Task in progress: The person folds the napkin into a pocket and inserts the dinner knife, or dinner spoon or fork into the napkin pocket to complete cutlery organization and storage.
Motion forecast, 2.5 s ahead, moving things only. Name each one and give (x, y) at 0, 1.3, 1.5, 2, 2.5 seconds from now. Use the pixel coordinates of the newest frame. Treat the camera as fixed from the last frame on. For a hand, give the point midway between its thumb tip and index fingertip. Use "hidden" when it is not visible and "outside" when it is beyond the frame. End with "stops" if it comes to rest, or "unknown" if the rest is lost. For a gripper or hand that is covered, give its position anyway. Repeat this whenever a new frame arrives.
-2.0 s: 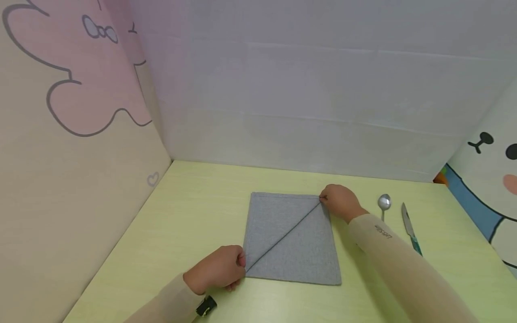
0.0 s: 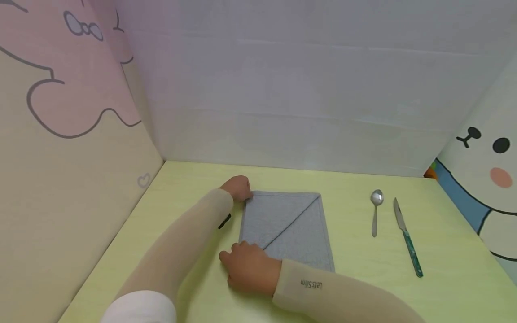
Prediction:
gray cloth napkin: (284, 232) (285, 231) (285, 230) (274, 225) (217, 201)
left hand: (247, 195) (250, 192) (251, 189) (249, 176) (228, 150)
right hand: (229, 269) (238, 266) (239, 263) (236, 260) (206, 254)

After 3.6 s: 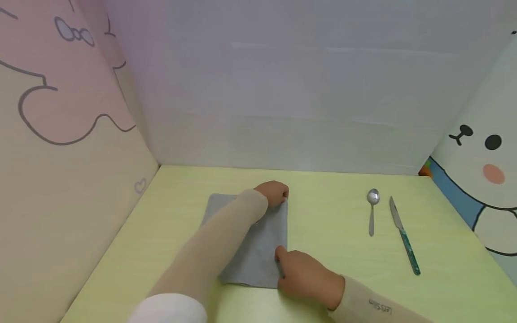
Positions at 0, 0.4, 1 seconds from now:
right hand: (280, 272) (280, 255) (283, 256)

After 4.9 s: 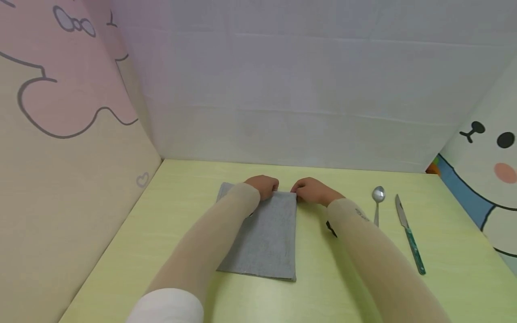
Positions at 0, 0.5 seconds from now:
left hand: (271, 193) (247, 187)

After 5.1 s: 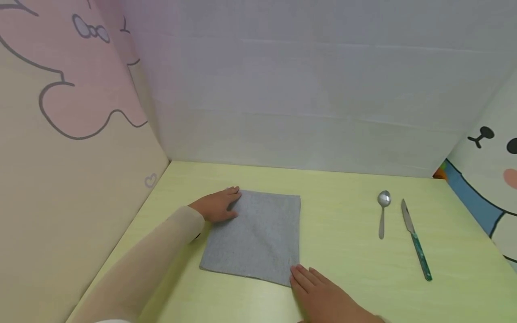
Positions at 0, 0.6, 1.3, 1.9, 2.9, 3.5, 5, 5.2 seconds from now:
gray cloth napkin: (257, 235) (267, 233) (283, 238) (289, 238) stops
left hand: (238, 204) (231, 218) (234, 270) (240, 275) unknown
right hand: (290, 302) (308, 270) (312, 226) (307, 216) (308, 217) (311, 225) (325, 278) (323, 276)

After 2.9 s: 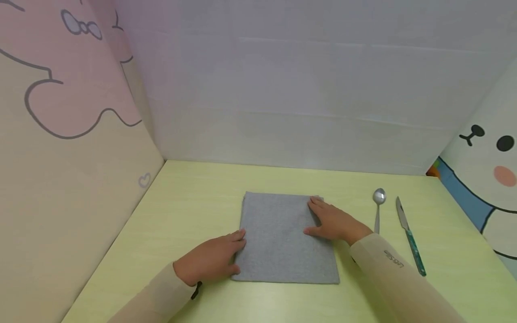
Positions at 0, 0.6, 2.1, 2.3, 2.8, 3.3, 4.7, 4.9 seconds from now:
gray cloth napkin: (285, 236) (285, 236) (286, 237) (286, 238) (286, 237) (286, 236) (287, 222) (287, 221)
right hand: (305, 216) (308, 224) (323, 276) (320, 275) (321, 275) (329, 269) (325, 233) (324, 232)

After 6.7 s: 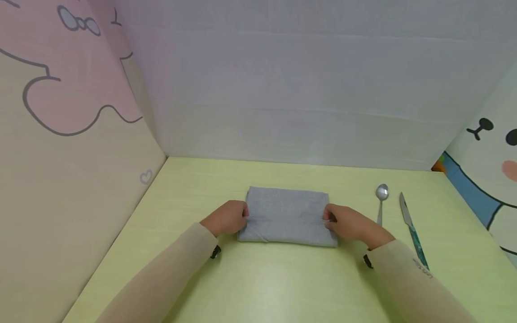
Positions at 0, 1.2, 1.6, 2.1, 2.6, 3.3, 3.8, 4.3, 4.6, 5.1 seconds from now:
left hand: (244, 220) (250, 208) (246, 208) (247, 207) (246, 207) (250, 211) (245, 206) (245, 205) (245, 207) (242, 214)
right hand: (325, 225) (324, 219) (324, 219) (324, 219) (324, 219) (324, 219) (324, 217) (268, 240) (259, 246) (255, 242)

